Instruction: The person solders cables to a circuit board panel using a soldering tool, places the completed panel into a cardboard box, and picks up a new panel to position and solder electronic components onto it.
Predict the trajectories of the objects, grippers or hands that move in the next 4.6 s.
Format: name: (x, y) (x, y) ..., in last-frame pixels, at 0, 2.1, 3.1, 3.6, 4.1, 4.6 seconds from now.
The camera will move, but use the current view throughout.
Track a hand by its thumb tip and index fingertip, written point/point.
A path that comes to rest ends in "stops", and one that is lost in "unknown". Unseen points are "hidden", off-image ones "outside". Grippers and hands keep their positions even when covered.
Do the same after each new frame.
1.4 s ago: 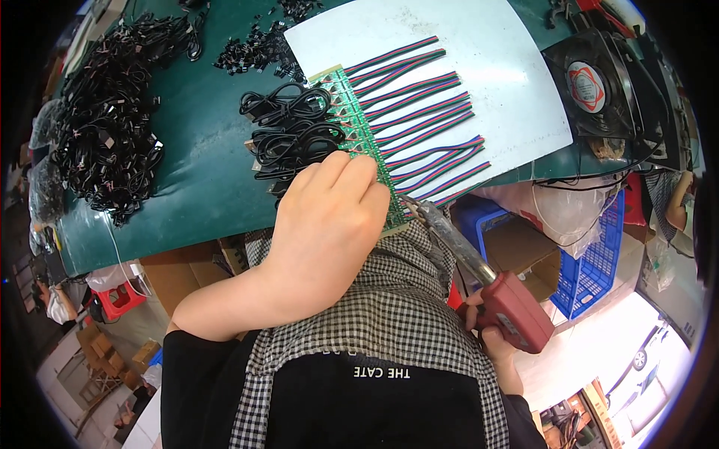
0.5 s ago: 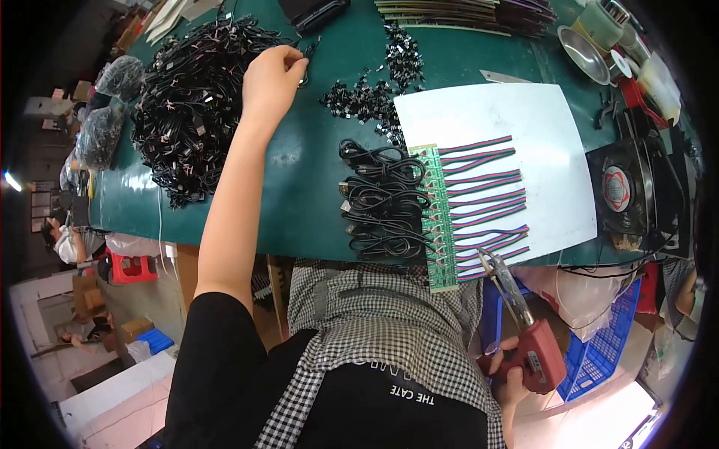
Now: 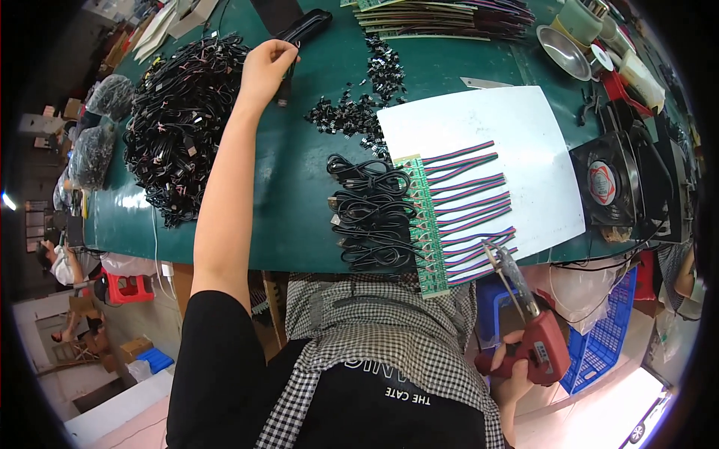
red soldering gun: (539, 335) (513, 293) (548, 286) (521, 285) (538, 304) (510, 359)
coiled black USB cable: (285, 81) (426, 314) (436, 308) (445, 310) (413, 291) (423, 281)
left hand: (294, 49)/(297, 50) (439, 324)/(446, 309) (445, 313)/(444, 310) (450, 312)/(447, 307) (423, 291)/(418, 287) (421, 276)/(422, 271)
right hand: (522, 365)/(523, 328) (450, 323)/(476, 283) (485, 320)/(516, 287) (461, 314)/(482, 288) (486, 330)/(508, 297) (486, 389)/(487, 354)

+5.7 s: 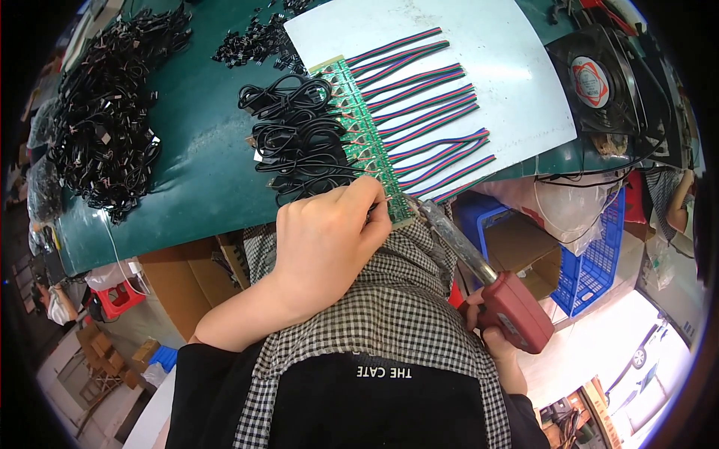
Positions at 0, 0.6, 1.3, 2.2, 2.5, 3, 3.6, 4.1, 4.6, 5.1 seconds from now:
red soldering gun: (504, 297) (507, 299) (506, 303) (539, 280) (545, 262) (542, 242) (540, 221) (537, 216) (556, 215) (514, 226)
coiled black USB cable: (371, 211) hidden hidden (318, 199) stops
left hand: (372, 206)/(369, 204) (379, 215)/(377, 212) (375, 217)/(376, 213) (377, 227)/(375, 220) (232, 27)/(226, 23) outside outside outside/(184, 12) (424, 207)/(418, 172) (452, 255)/(463, 222)
right hand: (478, 335)/(481, 279) (485, 341)/(480, 287) (480, 343)/(482, 291) (525, 320)/(512, 274) (534, 303)/(528, 257) (510, 260)/(522, 225) (511, 242)/(515, 216) (513, 247)/(516, 226) (479, 254)/(513, 219) (453, 245)/(537, 221)

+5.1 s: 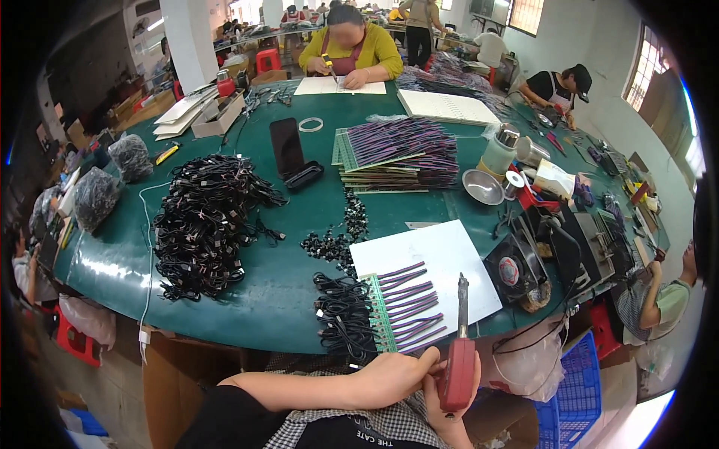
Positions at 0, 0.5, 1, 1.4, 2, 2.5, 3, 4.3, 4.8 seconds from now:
red soldering gun: (460, 359) (476, 346) (450, 337) (474, 344) (478, 340) (480, 337) (461, 345) (464, 420) (462, 430)
coiled black USB cable: hidden hidden (377, 356) (396, 369) (417, 360) (418, 363) (395, 367) (371, 353) (370, 352)
left hand: (422, 381)/(428, 359) (420, 375)/(416, 371) (394, 367)/(396, 364) (411, 377)/(410, 373) (433, 367)/(431, 364) (430, 367)/(429, 362) (407, 369)/(405, 362) (378, 357)/(377, 351) (378, 358)/(377, 353)
right hand: (423, 378)/(472, 351) (429, 371)/(457, 353) (399, 366)/(419, 341) (424, 369)/(446, 352) (439, 364)/(455, 348) (436, 364)/(457, 343) (414, 371)/(436, 349) (444, 439)/(446, 416) outside/(438, 434)

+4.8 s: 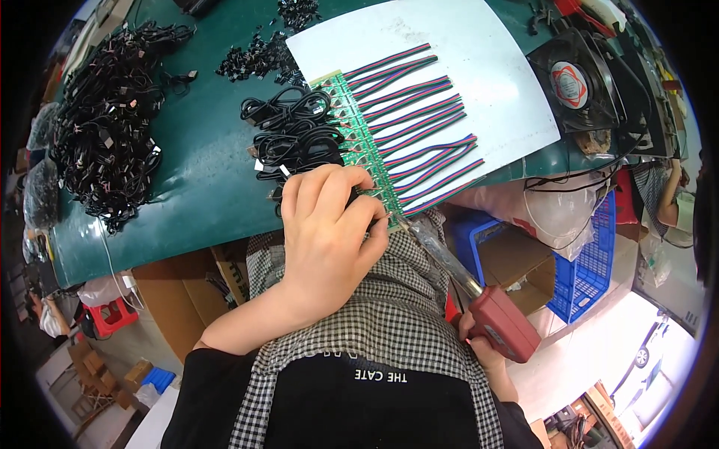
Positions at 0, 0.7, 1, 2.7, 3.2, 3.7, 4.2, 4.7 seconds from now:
red soldering gun: (494, 311) (503, 312) (504, 314) (498, 317) (501, 314) (502, 314) (503, 312) (535, 262)
coiled black USB cable: (357, 213) (356, 201) (353, 207) (367, 193) (368, 192) (367, 192) (364, 218) (360, 223)
right hand: (457, 336)/(465, 313) (478, 341)/(473, 310) (479, 346)/(475, 309) (470, 351)/(475, 306) (468, 350)/(470, 305) (473, 342)/(471, 309) (485, 350)/(473, 303) (466, 302)/(497, 258)

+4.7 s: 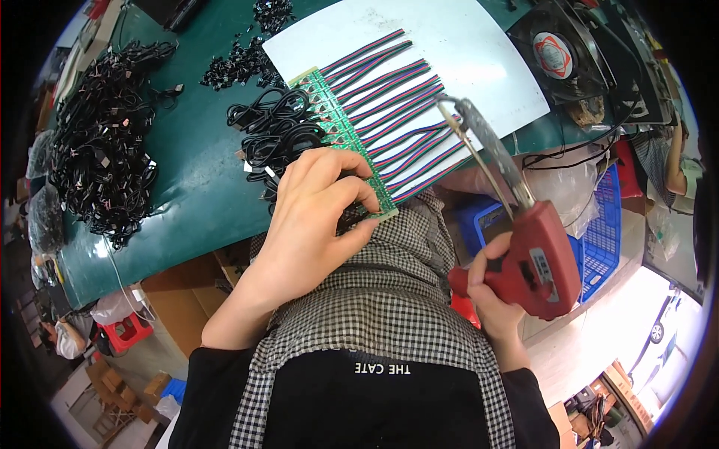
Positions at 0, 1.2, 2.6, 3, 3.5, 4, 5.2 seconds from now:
red soldering gun: (535, 241) (451, 184) (526, 296) (514, 303) (513, 300) (506, 298) (520, 294)
coiled black USB cable: (352, 216) (378, 205) (340, 199) hidden hidden hidden hidden
left hand: (361, 220)/(363, 203) (381, 212)/(376, 205) (364, 223)/(364, 212) (366, 225)/(373, 218) (361, 222)/(363, 217) stops
right hand: (467, 288)/(495, 241) (415, 215)/(461, 156) (498, 336)/(496, 283) (486, 343)/(484, 297) (493, 346)/(481, 293) (485, 342)/(484, 291) (505, 342)/(497, 275)

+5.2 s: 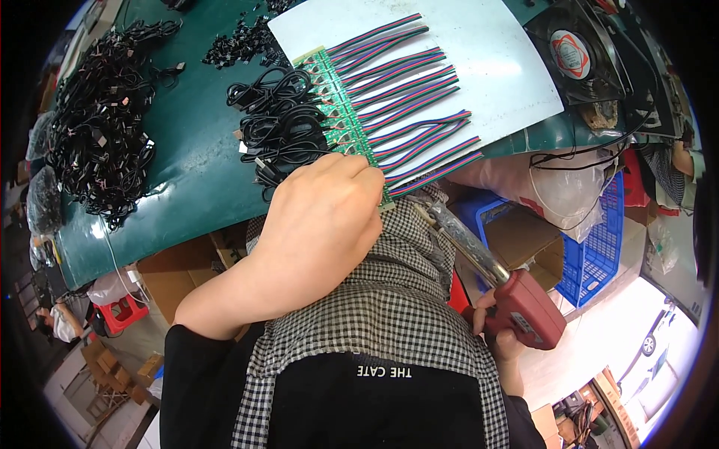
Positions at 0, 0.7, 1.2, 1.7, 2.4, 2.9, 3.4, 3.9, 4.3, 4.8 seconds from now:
red soldering gun: (521, 295) (563, 276) (599, 263) (611, 191) (613, 242) (617, 254) (622, 258) (629, 260) (627, 239) (621, 230)
green circuit board panel with ribbon wires: (346, 126) (344, 131) (165, 199) hidden hidden hidden hidden hidden hidden hidden
batch of green circuit panels with purple wires: hidden hidden hidden hidden hidden (410, 9) (444, 48) (425, 60) (416, 73) (415, 72)
left hand: (365, 205)/(364, 202) (364, 208)/(374, 139) (82, 261)/(92, 222) (147, 334)/(137, 298) outside (426, 146)/(422, 72) (407, 186)/(435, 131) (432, 191)/(459, 131) (402, 204)/(428, 143) (393, 204)/(426, 150)
right hand: (503, 344)/(498, 273) (550, 317)/(536, 262) (596, 287)/(583, 237) (614, 228)/(600, 182) (607, 264)/(598, 233) (611, 273)/(607, 241) (615, 276)/(611, 240) (622, 286)/(616, 242) (623, 269)/(611, 222) (617, 263)/(603, 211)

